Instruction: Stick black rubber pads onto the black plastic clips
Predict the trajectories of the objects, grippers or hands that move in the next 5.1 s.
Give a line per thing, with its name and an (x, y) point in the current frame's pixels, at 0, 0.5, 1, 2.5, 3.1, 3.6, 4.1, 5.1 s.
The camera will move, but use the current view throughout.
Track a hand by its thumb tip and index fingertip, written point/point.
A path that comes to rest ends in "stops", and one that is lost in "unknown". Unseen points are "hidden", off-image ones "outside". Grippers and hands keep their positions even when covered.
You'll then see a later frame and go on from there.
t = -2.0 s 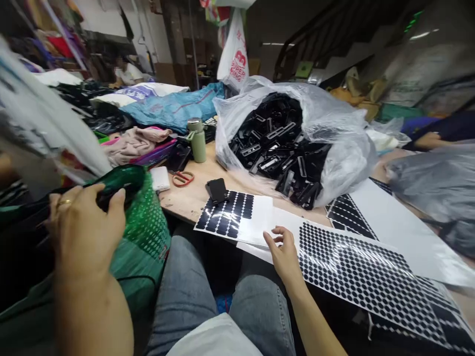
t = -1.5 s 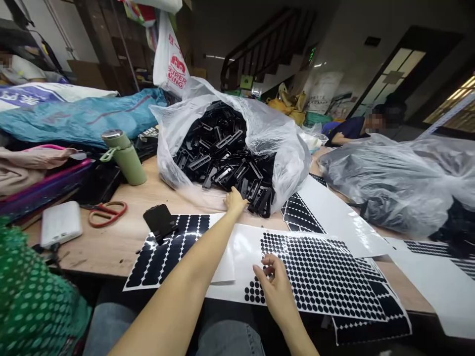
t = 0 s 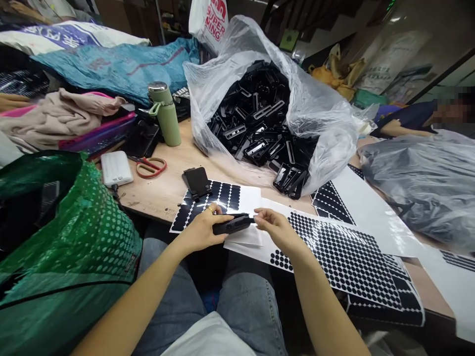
black plastic clip: (232, 224) (237, 230) (241, 234) (248, 230) (244, 227) (247, 221) (238, 221) (266, 221)
oblong black rubber pad: (252, 217) (254, 227) (255, 233) hidden hidden hidden hidden hidden
left hand: (226, 234)/(235, 217) (231, 240)/(242, 223) (233, 244)/(246, 228) (242, 237)/(251, 224) (247, 236)/(253, 224) (245, 228)/(245, 215) (234, 209)/(239, 211) (267, 225)/(265, 210)
right hand: (255, 217)/(257, 223) (257, 228)/(258, 233) (258, 232)/(259, 238) (292, 215)/(294, 218) (254, 226)/(252, 231) (256, 221)/(263, 219) (243, 207)/(247, 207) (349, 301)/(343, 296)

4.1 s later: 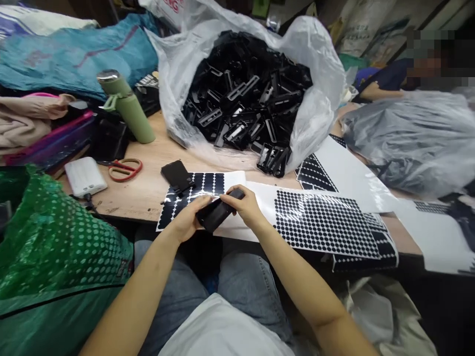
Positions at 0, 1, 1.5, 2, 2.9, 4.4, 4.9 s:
black plastic clip: (220, 211) (248, 206) (255, 201) (223, 199) (197, 215) (201, 221) (205, 222)
left hand: (214, 199)/(221, 200) (249, 210)/(247, 195) (257, 205)/(252, 191) (229, 204)/(219, 190) (196, 220)/(190, 207) (213, 227)/(209, 210) (216, 228)/(212, 213)
right hand: (222, 197)/(228, 195) (337, 262)/(332, 259) unknown

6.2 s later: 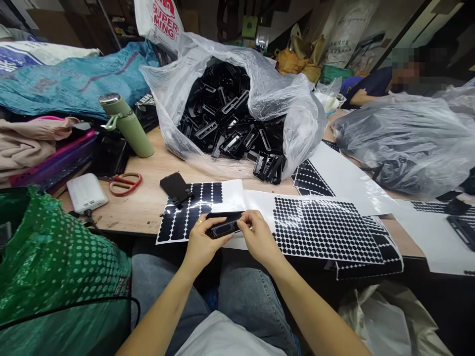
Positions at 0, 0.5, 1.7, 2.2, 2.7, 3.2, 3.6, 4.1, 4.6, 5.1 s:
black plastic clip: (224, 225) (110, 225) hidden hidden hidden hidden hidden hidden hidden hidden
black plastic clip: hidden hidden (236, 141) (192, 197) (187, 224) (195, 236) (197, 237) (200, 238) (203, 238) (226, 230)
oblong black rubber pad: hidden hidden hidden hidden (210, 208) (214, 222) (217, 223) (219, 224) (222, 225) hidden
left hand: (232, 234)/(226, 219) (121, 239)/(100, 224) (237, 147)/(231, 133) (195, 201)/(191, 191) (188, 233)/(189, 216) (195, 247)/(200, 227) (197, 248)/(202, 229) (199, 249)/(204, 229) (202, 250)/(207, 231) (225, 241)/(227, 224)
right hand: (241, 220)/(241, 225) (230, 225)/(241, 217) (279, 209)/(279, 211) (220, 202)/(219, 200) (216, 204)/(218, 209) (216, 222)/(222, 227) (220, 224)/(225, 229) (223, 224)/(227, 230) (226, 225)/(228, 230) (274, 233)/(274, 237)

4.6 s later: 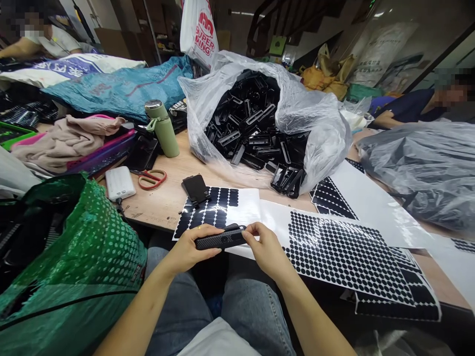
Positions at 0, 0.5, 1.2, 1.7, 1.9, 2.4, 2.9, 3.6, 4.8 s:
black plastic clip: (220, 239) (242, 235) (244, 239) (243, 238) (247, 235) (227, 218) hidden hidden hidden
black plastic clip: hidden hidden hidden hidden (242, 250) (232, 235) (216, 239) (222, 230) (225, 234)
left hand: (219, 250)/(224, 233) (241, 246)/(243, 230) (249, 248)/(251, 232) (247, 248)/(249, 233) (240, 231)/(245, 225) (216, 218)/(214, 213) (178, 229)/(166, 210) (222, 237)/(222, 223) (234, 244)/(239, 225)
right hand: (244, 230)/(245, 235) (288, 246)/(289, 251) (261, 234)/(260, 241) (257, 234)/(258, 235) (254, 230)/(259, 218) (239, 227)/(247, 209) (229, 238)/(234, 228) (236, 203)/(237, 202) (236, 231)/(236, 237)

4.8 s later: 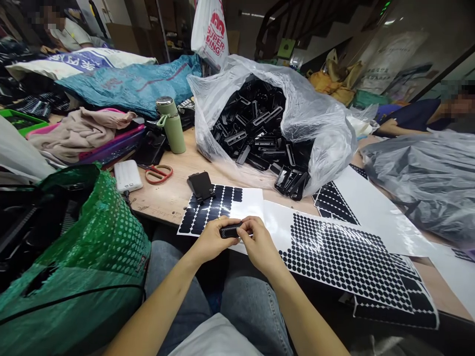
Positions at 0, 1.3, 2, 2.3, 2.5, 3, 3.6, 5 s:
black plastic clip: (231, 230) (254, 230) (204, 225) hidden hidden hidden hidden hidden
green woven bag: (70, 257) (70, 257) (70, 257) (70, 257) (70, 257) outside outside outside
left hand: (239, 240)/(244, 223) (259, 240)/(260, 223) (202, 240)/(198, 218) unknown
right hand: (241, 228)/(241, 234) (269, 228)/(269, 234) (246, 232)/(257, 223) (193, 245)/(205, 233) (95, 250)/(127, 233) outside outside (67, 221)/(90, 226)

